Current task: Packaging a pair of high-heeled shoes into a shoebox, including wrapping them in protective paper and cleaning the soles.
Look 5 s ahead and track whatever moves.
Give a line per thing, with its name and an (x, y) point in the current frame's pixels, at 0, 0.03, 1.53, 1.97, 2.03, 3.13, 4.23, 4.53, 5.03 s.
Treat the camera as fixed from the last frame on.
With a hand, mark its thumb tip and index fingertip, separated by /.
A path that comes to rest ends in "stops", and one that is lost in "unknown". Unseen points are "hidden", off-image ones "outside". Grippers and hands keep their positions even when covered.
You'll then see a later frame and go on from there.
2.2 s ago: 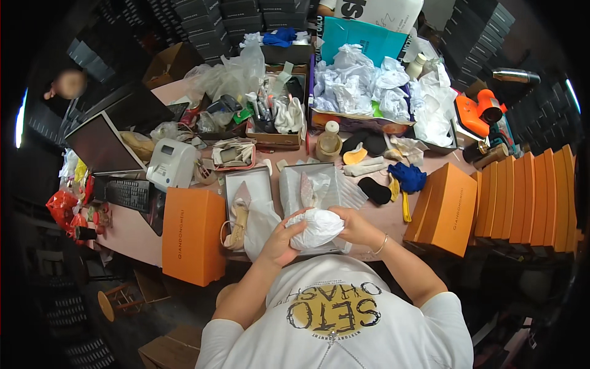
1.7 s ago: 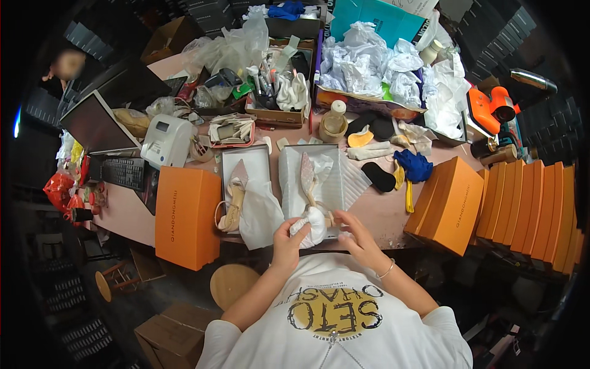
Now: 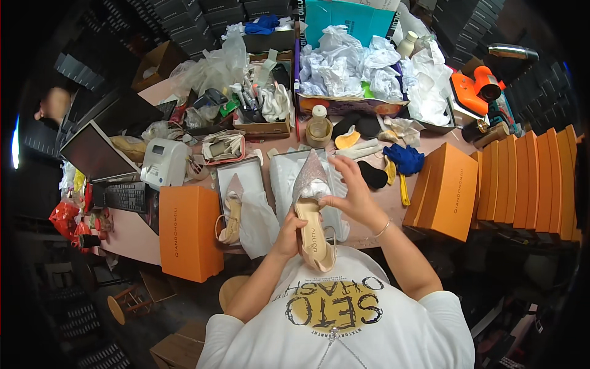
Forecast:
pink glitter high-heeled shoe: (312, 214) (313, 213) (301, 197) stops
pink glitter high-heeled shoe: (232, 210) (232, 210) (260, 229) (300, 226) (303, 227) (246, 199) (240, 203) (244, 206) (260, 214)
crumpled white paper wad: (233, 196) (233, 196) (248, 213) (294, 206) (298, 206) (303, 195) (315, 242) (313, 246) (295, 238)
left hand: (306, 221)/(312, 201) (305, 220)/(313, 202) (253, 232)/(264, 225) (304, 235)/(305, 221) (307, 234)/(309, 221) (266, 209)/(248, 191) (236, 211)/(235, 214) (243, 207)/(249, 210) (259, 220)/(262, 217)
right hand: (318, 204)/(324, 167) (321, 204)/(330, 160) (257, 251)/(255, 240) (295, 212)/(300, 207) (299, 212)/(304, 208) (309, 191)/(306, 194) (314, 248)/(307, 238) (314, 248)/(306, 244) (298, 237)/(296, 234)

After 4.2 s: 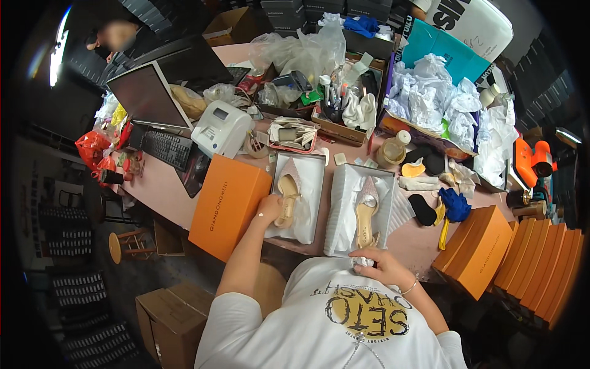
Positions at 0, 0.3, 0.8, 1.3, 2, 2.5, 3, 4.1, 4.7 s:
pink glitter high-heeled shoe: (367, 214) (367, 214) (367, 214) (367, 214) (367, 214) (368, 215) (370, 217) (343, 217) (362, 241)
pink glitter high-heeled shoe: (288, 193) (290, 197) (310, 214) (317, 224) (341, 220) (359, 234) (419, 236) (369, 216) (360, 189)
crumpled white paper wad: (362, 263) (361, 266) (342, 252) (351, 220) (345, 206) (359, 208) hidden hidden hidden
left hand: (282, 200)/(279, 202) (291, 199)/(295, 203) (310, 221)/(312, 217) (318, 240)/(320, 227) (348, 246)/(346, 221) (355, 252)/(360, 227) (368, 219)/(364, 207) (340, 234)/(346, 231) (365, 214)/(373, 210)
right hand: (360, 268)/(355, 256) (361, 269)/(353, 261) (346, 252)/(344, 247) (351, 232)/(350, 213) (341, 215)/(354, 207) (353, 212)/(369, 182) (406, 246)/(402, 239) (368, 233)/(367, 230) (404, 191)/(403, 183)

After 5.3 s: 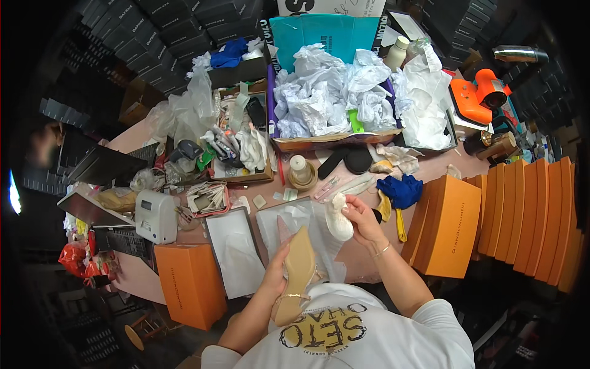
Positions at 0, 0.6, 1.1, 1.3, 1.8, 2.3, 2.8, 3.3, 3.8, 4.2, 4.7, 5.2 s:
pink glitter high-heeled shoe: (297, 275) (288, 279) (288, 276) (284, 276) (287, 279) (280, 279) (286, 285) (286, 290) (282, 290) (282, 295) stops
yellow and white cleaning cloth: (337, 218) (305, 255) (305, 161) (306, 159) (365, 198) (310, 162) (285, 281) hidden hidden hidden hidden hidden
clear plastic bottle with white cap: (300, 170) (300, 170) (297, 175) (298, 173) (337, 171) (299, 174) stops
left hand: (285, 244)/(299, 236) (275, 247)/(291, 239) (273, 251)/(288, 243) (270, 252)/(286, 242) (264, 249)/(289, 244) (263, 251)/(285, 246) (270, 253)/(283, 239) (271, 265)/(283, 249) (266, 267)/(279, 251) (265, 268)/(280, 252) (267, 267)/(281, 251) (264, 264)/(276, 250)
right hand: (341, 210)/(342, 201) (303, 254)/(301, 242) (304, 172)/(296, 158) (304, 173)/(297, 156) (367, 184)/(367, 185) (307, 169)/(304, 152) (289, 280)/(293, 274) (286, 286)/(292, 282) (275, 293)/(277, 287) (295, 310)/(295, 305) (286, 289)/(289, 285) (281, 274)/(285, 270)

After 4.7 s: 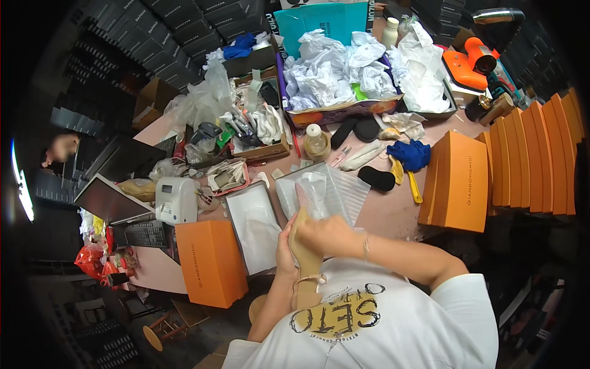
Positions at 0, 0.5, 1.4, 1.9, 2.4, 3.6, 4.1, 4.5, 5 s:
pink glitter high-heeled shoe: (305, 256) (307, 258) (307, 260) (308, 262) (307, 260) (256, 227) stops
pink glitter high-heeled shoe: (301, 196) (301, 196) (301, 196) (301, 196) (301, 196) (309, 222) (312, 259) (305, 250) (303, 256)
yellow and white cleaning cloth: hidden hidden hidden hidden hidden (367, 204) (310, 207) hidden hidden
left hand: (288, 226)/(301, 211) (285, 225)/(296, 211) (290, 227)/(304, 212) (285, 226)/(299, 211) (284, 225)/(299, 209) (301, 217)/(302, 210) (301, 226)/(328, 225) (292, 217)/(319, 211) (287, 226)/(311, 218)
right hand: (308, 246)/(310, 241) (302, 232)/(306, 227) (307, 252)/(309, 245) (307, 244)/(305, 236) (312, 238)/(312, 233) (356, 180)/(352, 190) (291, 188)/(292, 194) (310, 230)/(316, 225) (299, 240)/(308, 235)

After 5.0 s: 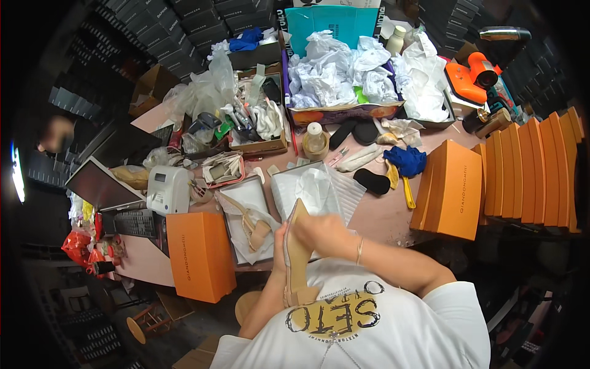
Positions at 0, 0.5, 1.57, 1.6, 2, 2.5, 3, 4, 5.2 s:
pink glitter high-heeled shoe: (297, 254) (295, 255) (298, 250) (296, 251) (296, 258) (298, 254) (298, 255) (294, 239) (284, 206)
yellow and white cleaning cloth: hidden hidden hidden hidden hidden hidden hidden (334, 260) (304, 261)
left hand: (282, 222)/(307, 216) (280, 223)/(302, 221) (281, 224)/(308, 217) (280, 223)/(308, 218) (282, 223)/(307, 219) (279, 223)/(306, 214) (280, 224)/(307, 215) (268, 210)/(294, 206) (251, 182)/(283, 166)
right hand: (294, 236)/(304, 233) (286, 241)/(295, 236) (298, 231)/(307, 229) (297, 219)/(307, 218) (291, 235)/(299, 230) (305, 236)/(316, 234) (305, 215)/(310, 212) (318, 259)/(319, 254) (315, 261)/(320, 258)

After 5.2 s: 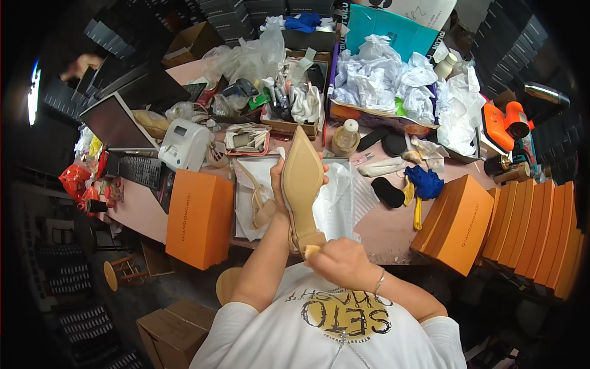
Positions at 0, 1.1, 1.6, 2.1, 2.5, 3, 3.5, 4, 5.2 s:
pink glitter high-heeled shoe: (302, 192) (345, 218) (346, 213) (350, 211) (351, 223) (363, 229) (355, 208) (359, 202) (405, 214)
yellow and white cleaning cloth: (313, 250) (395, 149) (382, 147) (384, 197) (361, 221) (373, 182) (379, 156) stops
left hand: (279, 158)/(314, 152) (320, 187)/(336, 171) (326, 183)/(344, 173) (328, 186)/(344, 175) (332, 198)/(351, 186) (340, 197)/(359, 186) (332, 182)/(342, 173) (342, 200)/(359, 180) (336, 195)/(331, 181)
right hand: (320, 253)/(327, 251) (368, 243)/(339, 253) (379, 158)/(384, 143) (376, 197)/(378, 188) (361, 218)/(364, 213) (378, 162)/(381, 153) (386, 235)/(357, 234) (404, 251)/(384, 239) (406, 259)/(393, 236)

